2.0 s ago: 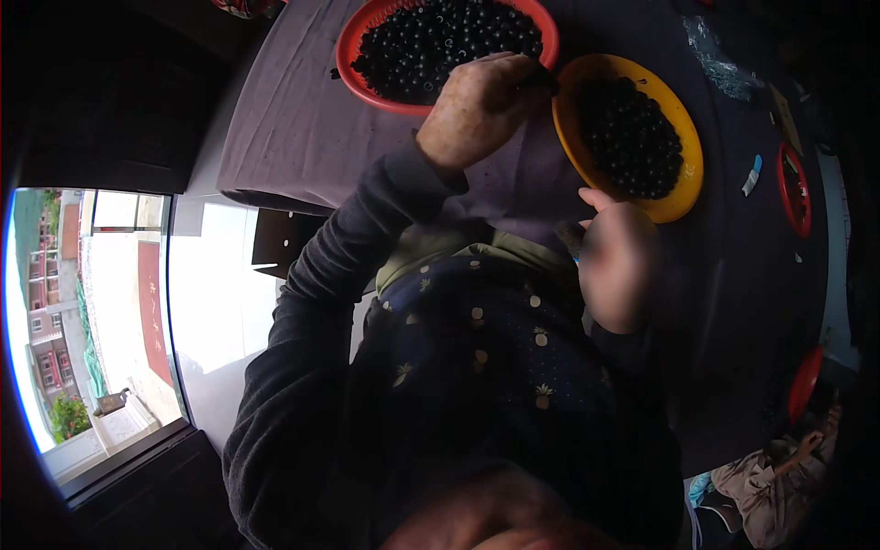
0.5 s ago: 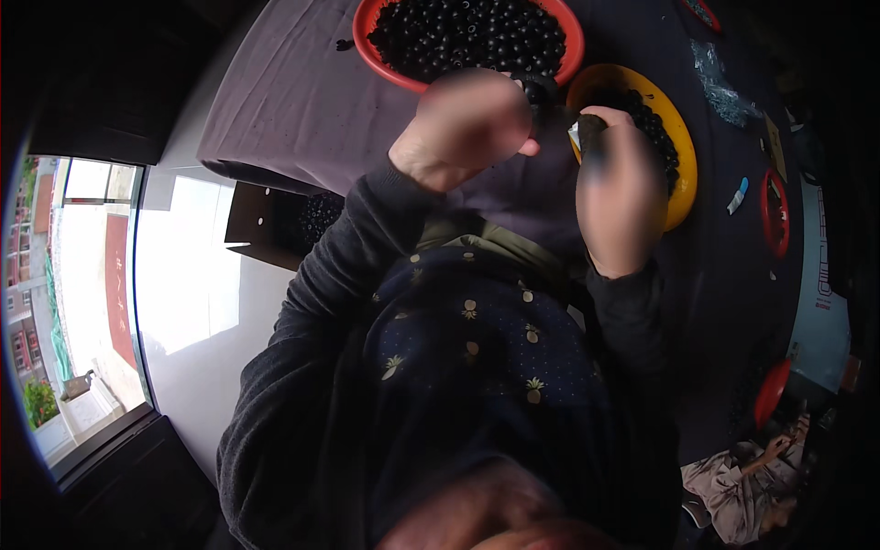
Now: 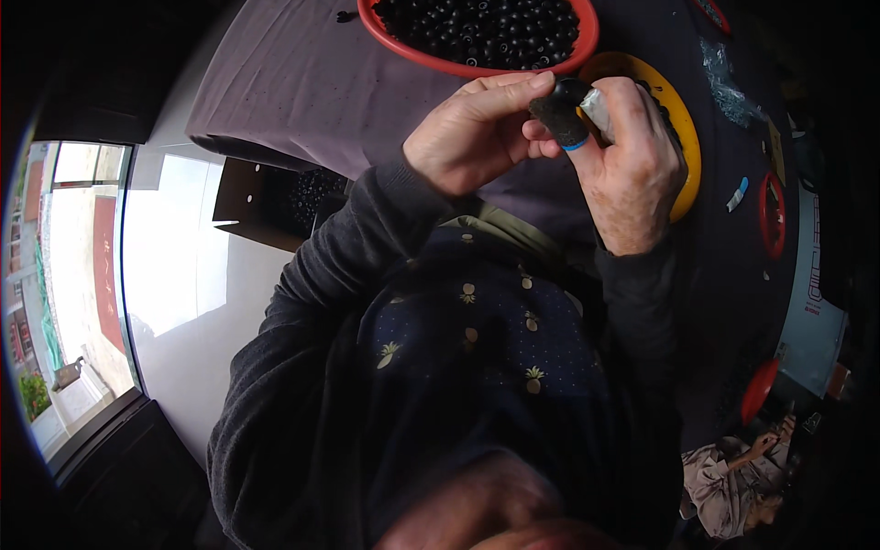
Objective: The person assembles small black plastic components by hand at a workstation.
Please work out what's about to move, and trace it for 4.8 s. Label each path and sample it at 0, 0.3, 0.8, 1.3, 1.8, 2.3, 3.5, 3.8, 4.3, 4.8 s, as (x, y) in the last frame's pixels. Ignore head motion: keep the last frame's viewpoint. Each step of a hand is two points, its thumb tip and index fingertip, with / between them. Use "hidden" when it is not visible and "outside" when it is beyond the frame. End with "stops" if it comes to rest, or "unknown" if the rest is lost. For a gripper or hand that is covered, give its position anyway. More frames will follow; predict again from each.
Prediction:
small trimming knife with white-wrapped handle: (594, 107) (597, 108) (595, 107) (590, 114) (600, 139) (595, 176) (649, 167) (646, 164) (649, 171) (639, 188)
small round black plastic part: (567, 91) (569, 92) (570, 91) (570, 96) (571, 101) (566, 99) (636, 152) (636, 153) (634, 151) (629, 146)
left hand: (531, 75)/(562, 85) (543, 78)/(571, 94) (544, 74)/(568, 97) (547, 84)/(574, 103) (547, 79)/(572, 105) (543, 77)/(571, 94) (614, 131)/(630, 141) (615, 136)/(630, 147) (614, 136)/(633, 139) (607, 143)/(637, 127)
right hand: (538, 109)/(591, 93) (545, 109)/(597, 99) (551, 111)/(597, 103) (562, 118)/(595, 108) (555, 140)/(601, 135) (584, 153)/(588, 111) (613, 160)/(653, 165) (614, 163)/(653, 155) (619, 163)/(654, 159) (625, 182)/(648, 181)

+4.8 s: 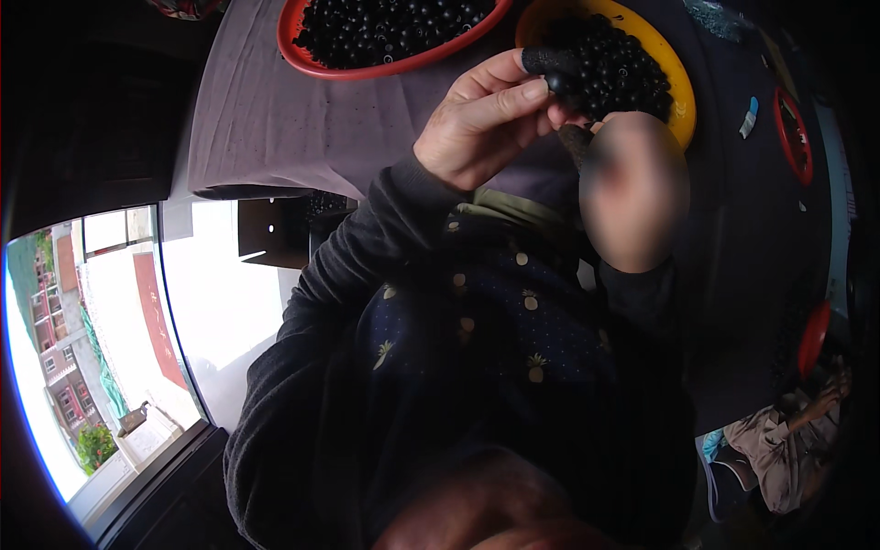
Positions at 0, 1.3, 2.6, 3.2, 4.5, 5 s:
small trimming knife with white-wrapped handle: (595, 128) (598, 105) hidden hidden hidden hidden
left hand: (530, 89)/(561, 60) (528, 93)/(558, 65) (571, 55)/(565, 37) (454, 15)/(441, 2) (414, 80)/(439, 32) (412, 67)/(442, 32)
right hand: (577, 126)/(604, 117) (556, 106)/(595, 90) (550, 164)/(578, 154) (537, 160)/(562, 153) (454, 97)/(439, 47) (469, 112)/(467, 64)

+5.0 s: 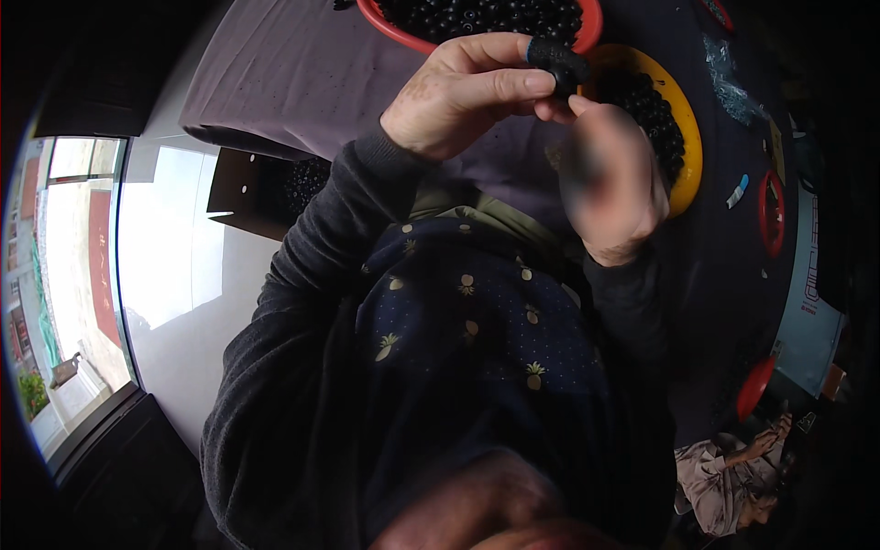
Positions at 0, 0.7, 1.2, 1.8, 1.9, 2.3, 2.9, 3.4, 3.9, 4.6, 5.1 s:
small trimming knife with white-wrapped handle: hidden (600, 114) (600, 114) (603, 116) (601, 116) (601, 116) (606, 118) (604, 120) (599, 128) (595, 154) (592, 174)
small round black plastic part: (564, 82) (566, 101) (571, 102) (571, 106) (570, 107) (571, 107) (571, 111) (572, 113) (574, 114) (579, 97) (575, 92)
left hand: (533, 77)/(567, 58) (532, 96)/(568, 79) (535, 96)/(571, 88) (538, 96)/(574, 92) (540, 97)/(575, 94) (536, 97)/(572, 93) (540, 98)/(573, 93) (541, 100)/(575, 97) (544, 102)/(578, 102) (553, 97)/(582, 75) (552, 88)/(578, 74)
right hand: (557, 136)/(583, 98) (548, 119)/(599, 104) (548, 120)/(600, 108) (552, 123)/(604, 116) (551, 124)/(603, 117) (547, 126)/(602, 116) (556, 123)/(606, 121) (548, 130)/(605, 119) (543, 134)/(603, 124) (593, 143)/(614, 110) (583, 142)/(591, 104)

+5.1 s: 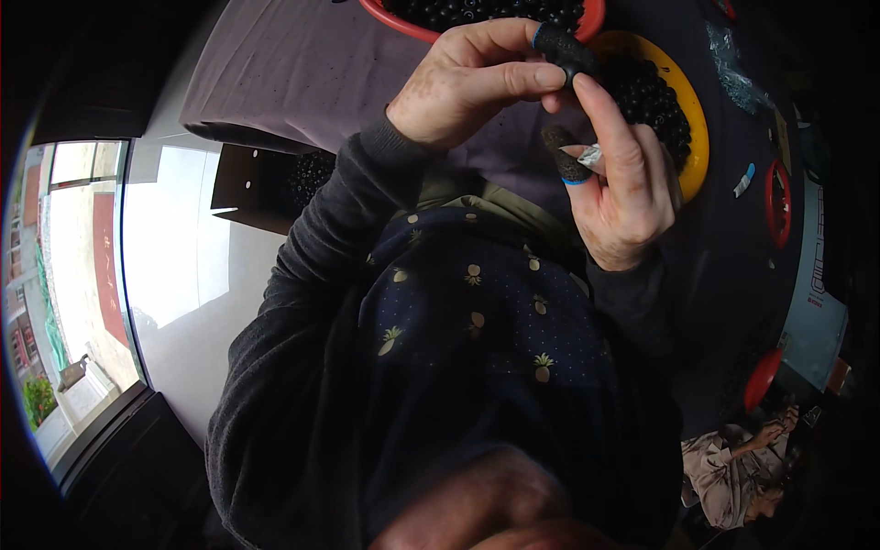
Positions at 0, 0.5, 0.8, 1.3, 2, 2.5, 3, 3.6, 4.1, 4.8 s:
small trimming knife with white-wrapped handle: (591, 158) (628, 149) (624, 113) (623, 115) (633, 124) (623, 117) (620, 126) (608, 150) (627, 110) (622, 119)
small round black plastic part: (571, 76) (576, 75) (584, 87) (590, 97) (589, 93) (590, 96) (590, 108) (586, 102) (600, 96) (599, 102)
left hand: (547, 72)/(574, 58) (555, 75)/(587, 61) (556, 82)/(590, 68) (560, 94)/(593, 75) (564, 90)/(599, 76) (564, 95)/(599, 79) (567, 103)/(597, 96) (567, 102)/(598, 93) (572, 101)/(601, 73) (572, 106)/(600, 77)
right hand: (581, 127)/(587, 88) (588, 121)/(620, 95) (581, 112)/(622, 93) (576, 115)/(622, 107) (592, 119)/(628, 106) (584, 117)/(621, 96) (590, 129)/(622, 123) (598, 150)/(612, 143) (586, 111)/(622, 102) (579, 121)/(622, 119)

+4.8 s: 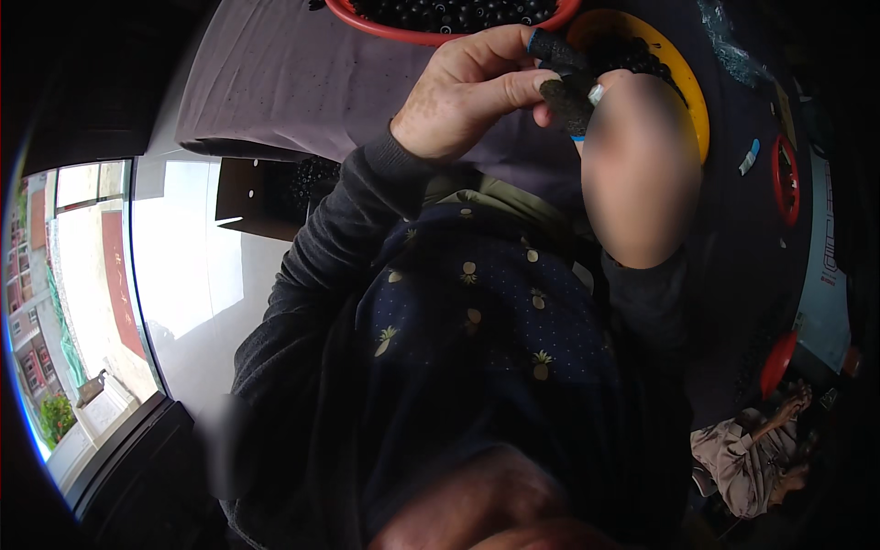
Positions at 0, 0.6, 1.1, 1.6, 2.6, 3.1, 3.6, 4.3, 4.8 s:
small trimming knife with white-wrapped handle: (597, 95) (587, 152) (582, 120) (607, 82) (608, 98) (590, 99) (590, 110) (587, 123) (602, 172)
small round black plastic part: (569, 80) (552, 66) (570, 89) (562, 63) (557, 76) (556, 89) (556, 96) (554, 100) (576, 113)
left hand: (540, 86)/(569, 53) (527, 65)/(563, 51) (549, 81)/(574, 51) (544, 66)/(565, 50) (531, 71)/(567, 52) (519, 81)/(562, 82) (513, 87)/(557, 75) (511, 92)/(560, 81) (564, 108)/(578, 103)
right hand: (553, 101)/(596, 95) (566, 126)/(571, 77) (554, 106)/(575, 54) (575, 96)/(607, 69) (560, 105)/(606, 88) (556, 119)/(598, 94) (569, 119)/(595, 98) (559, 132)/(591, 114) (580, 172)/(607, 175)

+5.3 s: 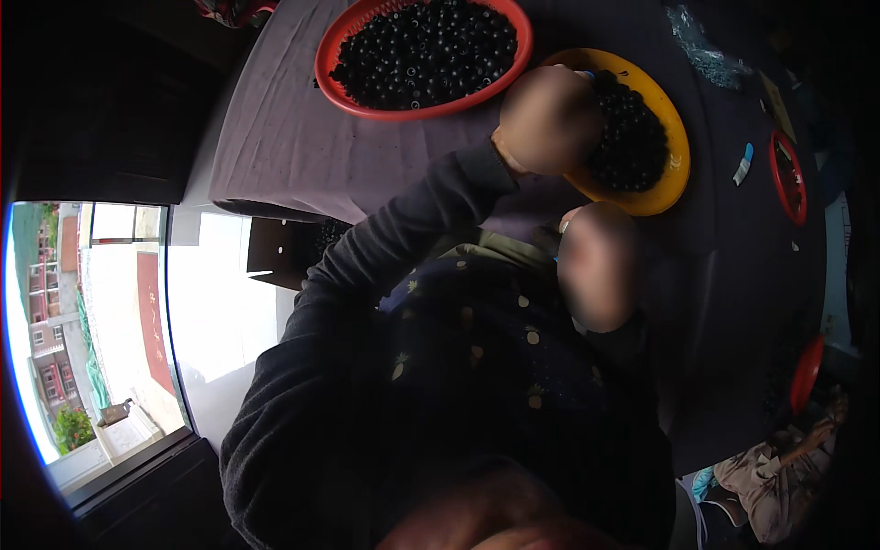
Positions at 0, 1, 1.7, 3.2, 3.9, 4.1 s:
small trimming knife with white-wrapped handle: (564, 225) (537, 227) hidden (505, 104) (504, 154) (495, 147)
small round black plastic part: hidden hidden (461, 60) (468, 92) (458, 85) (447, 83)
left hand: (595, 124)/(592, 76) (473, 53)/(471, 45) (440, 52)/(462, 54) (440, 93)/(488, 83) (431, 91)/(472, 78) (424, 89)/(465, 78)
right hand: (540, 232)/(568, 231) (528, 231)/(539, 226) (521, 167)/(548, 158) (486, 123)/(503, 101) (491, 151)/(459, 99) (483, 144)/(451, 94)

